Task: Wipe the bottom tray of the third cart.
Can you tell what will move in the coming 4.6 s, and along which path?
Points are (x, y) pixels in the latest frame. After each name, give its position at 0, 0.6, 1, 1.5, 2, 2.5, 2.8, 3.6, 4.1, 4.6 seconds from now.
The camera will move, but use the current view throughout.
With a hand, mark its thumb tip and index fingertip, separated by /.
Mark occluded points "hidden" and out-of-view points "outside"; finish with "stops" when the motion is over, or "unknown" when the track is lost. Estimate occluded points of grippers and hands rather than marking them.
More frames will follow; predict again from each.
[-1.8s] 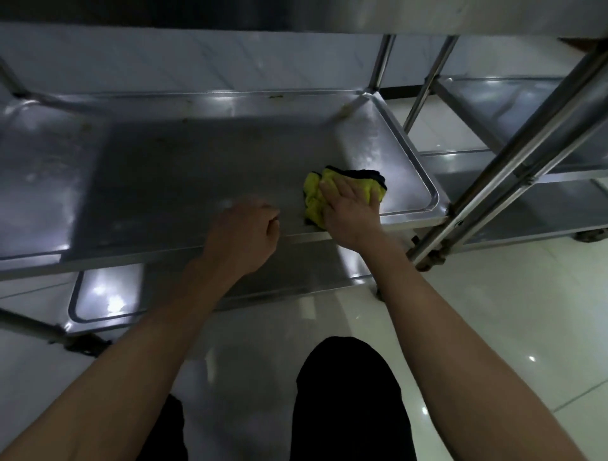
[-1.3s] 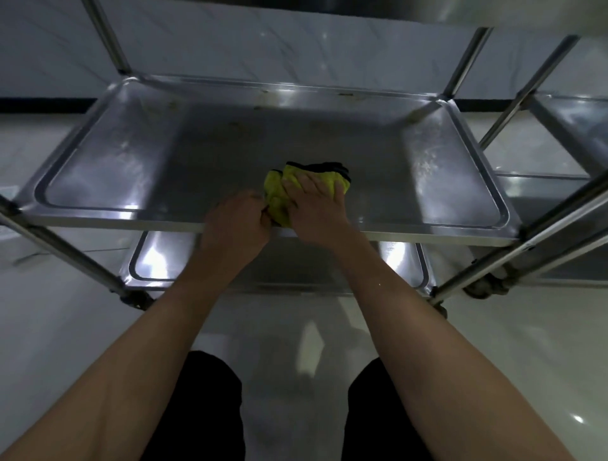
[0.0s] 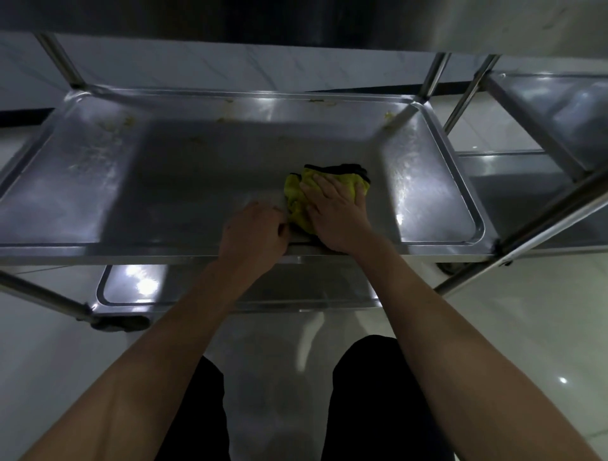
yellow cloth with black trim: (325, 194) (358, 190) (454, 187) (349, 168) (296, 164) (420, 166) (442, 161) (288, 146) (447, 154) (409, 185)
left hand: (284, 221)/(281, 229) (327, 214)/(318, 214) (336, 221)/(330, 211) (290, 216)/(278, 205) (285, 206)/(260, 211) (328, 193)/(307, 190) (330, 192)/(313, 180) (291, 189)/(271, 197) (307, 187)/(284, 190) (310, 198)/(284, 201)
right hand: (309, 201)/(302, 180) (346, 197)/(341, 174) (440, 191)/(439, 172) (328, 173)/(329, 153) (280, 169)/(276, 151) (407, 170)/(403, 153) (425, 165)/(423, 148) (277, 153)/(272, 138) (433, 158)/(434, 142) (393, 191)/(389, 172)

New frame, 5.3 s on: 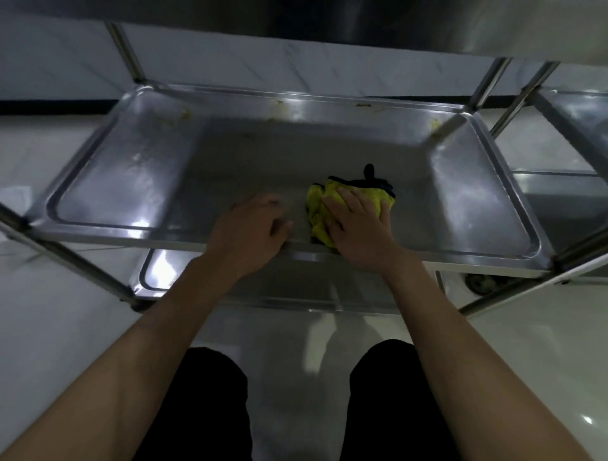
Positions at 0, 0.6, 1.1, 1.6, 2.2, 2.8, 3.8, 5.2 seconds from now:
yellow cloth with black trim: (349, 206) (333, 207) (351, 218) (343, 214) (293, 212) (122, 200) (245, 193) (202, 191)
left hand: (288, 222)/(284, 212) (239, 250)/(230, 242) (260, 264)/(250, 262) (180, 263)/(161, 227) (171, 265)/(151, 225) (68, 264)/(77, 243) (168, 209)/(166, 200) (126, 239)/(112, 225)
right hand: (330, 215)/(324, 193) (315, 216)/(310, 196) (338, 230)/(328, 207) (331, 229)/(321, 206) (279, 227)/(271, 200) (104, 215)/(95, 193) (232, 207)/(222, 186) (185, 205)/(180, 181)

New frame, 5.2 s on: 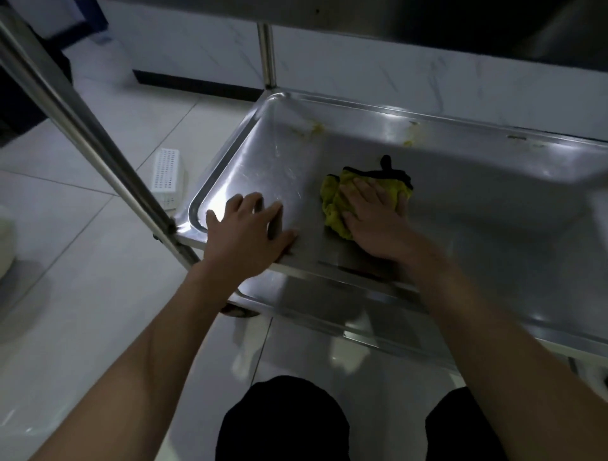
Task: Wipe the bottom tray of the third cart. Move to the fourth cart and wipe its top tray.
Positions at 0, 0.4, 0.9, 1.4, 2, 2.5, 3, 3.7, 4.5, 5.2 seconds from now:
yellow cloth with black trim: (364, 198) (320, 186) (246, 164) (371, 187) (489, 198) (331, 154) (362, 161) (557, 236) (469, 291) hidden
left hand: (294, 229)/(278, 210) (284, 230)/(271, 209) (285, 230)/(272, 204) (304, 210)/(286, 208) (334, 199)/(322, 190) (327, 202)/(319, 195) (334, 196)/(321, 189) (333, 197)/(323, 194) (388, 299)/(379, 274) unknown
right hand: (345, 208)/(343, 183) (303, 196)/(299, 172) (233, 176)/(223, 155) (354, 197)/(348, 173) (466, 199)/(463, 177) (312, 165)/(309, 147) (349, 166)/(346, 151) (525, 236)/(531, 212) (484, 289)/(464, 266) unknown

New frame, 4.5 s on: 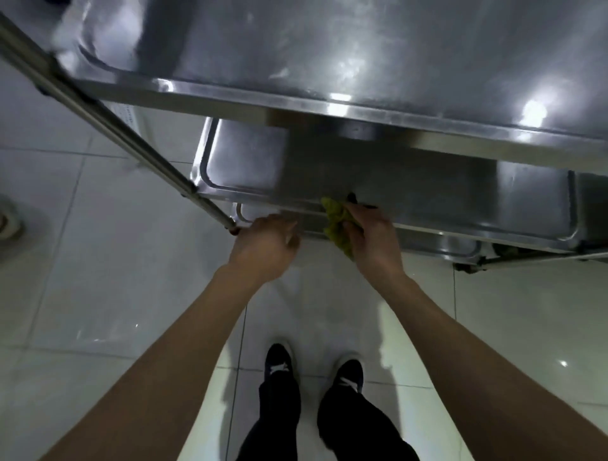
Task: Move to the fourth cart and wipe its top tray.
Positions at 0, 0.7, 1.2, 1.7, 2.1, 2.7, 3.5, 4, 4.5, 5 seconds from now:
yellow cloth with black trim: (342, 223) outside outside outside outside outside outside outside outside outside
left hand: (297, 235)/(297, 219) outside outside outside outside outside outside outside outside outside
right hand: (347, 222)/(342, 208) outside unknown

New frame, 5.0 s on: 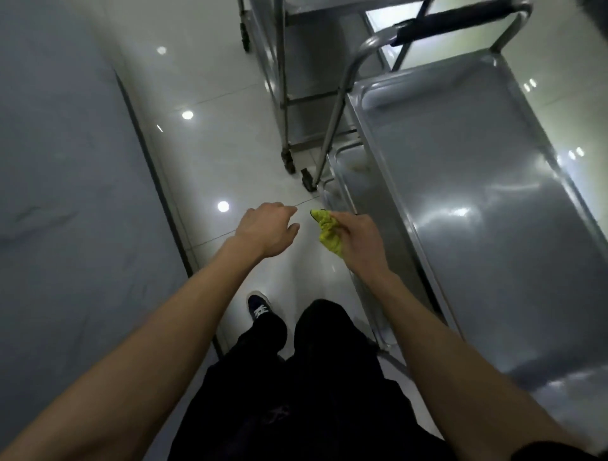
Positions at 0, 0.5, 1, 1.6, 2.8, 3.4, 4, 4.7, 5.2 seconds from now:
yellow cloth with black trim: (330, 231) (344, 212) (338, 217) (361, 208) (376, 222) (373, 217) (357, 166) (370, 206) (382, 232)
left hand: (297, 222)/(292, 208) (326, 195)/(329, 186) (319, 191)/(325, 188) (341, 195)/(352, 191) (346, 179)/(353, 177) (335, 174)/(341, 173) (329, 163)/(330, 163) (341, 198)/(349, 196) (345, 202)/(351, 200)
right hand: (337, 225)/(327, 222) (351, 218)/(349, 204) (337, 225)/(344, 209) (364, 213)/(369, 209) (375, 220)/(386, 221) (363, 211)/(377, 207) (344, 163)/(357, 154) (362, 208)/(375, 199) (372, 232)/(387, 225)

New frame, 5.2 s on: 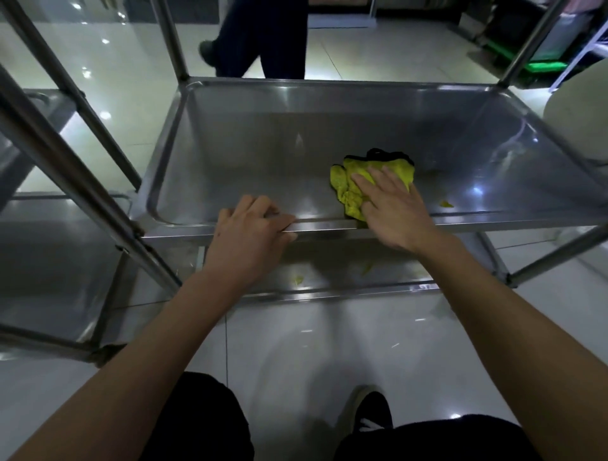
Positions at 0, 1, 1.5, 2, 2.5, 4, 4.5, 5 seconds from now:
yellow cloth with black trim: (371, 183) (270, 174) (235, 192) (182, 196) (214, 186) (224, 161) (189, 158) (317, 150)
left hand: (289, 233)/(288, 220) (171, 237)/(168, 236) (162, 255)/(164, 234) (148, 255)/(152, 244) (178, 236)/(174, 230) (197, 218)/(206, 207) (202, 217)/(206, 202) (288, 189)/(281, 177)
right hand: (366, 200)/(356, 172) (258, 192)/(248, 163) (221, 213)/(213, 188) (172, 218)/(152, 199) (215, 206)/(193, 188) (202, 178)/(189, 162) (171, 170)/(156, 152) (303, 154)/(294, 148)

